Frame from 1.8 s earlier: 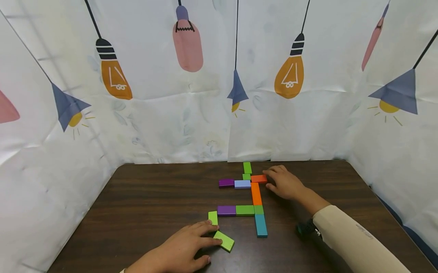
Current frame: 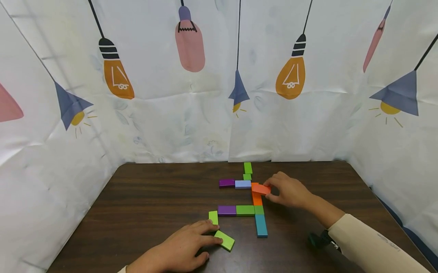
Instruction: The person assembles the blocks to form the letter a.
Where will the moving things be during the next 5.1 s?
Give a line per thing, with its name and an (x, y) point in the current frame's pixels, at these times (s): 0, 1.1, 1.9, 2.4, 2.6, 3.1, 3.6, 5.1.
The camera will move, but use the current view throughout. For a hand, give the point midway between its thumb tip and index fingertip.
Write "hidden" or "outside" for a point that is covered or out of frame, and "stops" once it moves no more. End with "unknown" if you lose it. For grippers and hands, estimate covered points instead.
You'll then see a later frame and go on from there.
red rectangular block: (261, 189) (253, 222) (248, 234) (246, 239) stops
right hand: (261, 195) (251, 226) (246, 238) (244, 243) (244, 244) (243, 245) (243, 246) (244, 185)

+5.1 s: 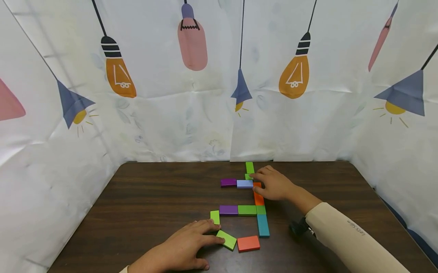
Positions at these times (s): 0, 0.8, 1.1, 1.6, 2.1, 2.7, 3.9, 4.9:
small green square block: (249, 177) (256, 177) (264, 177) (273, 179) (275, 185) (274, 200) (267, 236) (267, 244)
right hand: (246, 184) (254, 182) (262, 181) (270, 183) (273, 190) (271, 206) (265, 245) (265, 255)

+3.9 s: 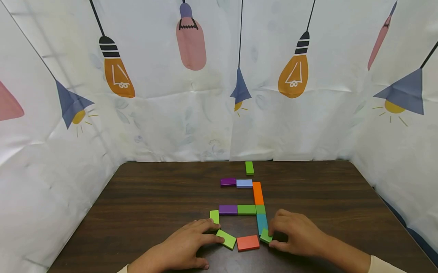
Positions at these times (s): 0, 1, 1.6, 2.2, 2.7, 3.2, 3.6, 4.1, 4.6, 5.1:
green rectangular block: (249, 168) (249, 168) (249, 168) (249, 168) (249, 168) (249, 167) (254, 168) (265, 171) (275, 175) (278, 182)
right hand: (264, 246) (264, 255) (262, 236) (254, 186) (249, 174) (246, 176) (252, 175) (264, 175) (272, 177) (275, 184)

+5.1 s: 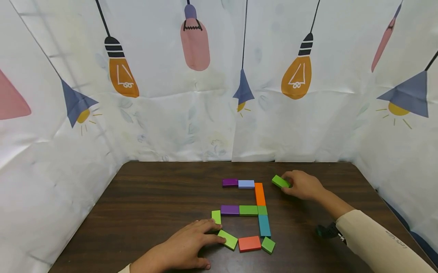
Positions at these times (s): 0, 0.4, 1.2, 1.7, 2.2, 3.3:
green rectangular block: (281, 183) (279, 191) (284, 215) (284, 228) (284, 241) (284, 253)
right hand: (277, 186) (276, 195) (279, 220) (281, 235) (281, 249) (281, 262)

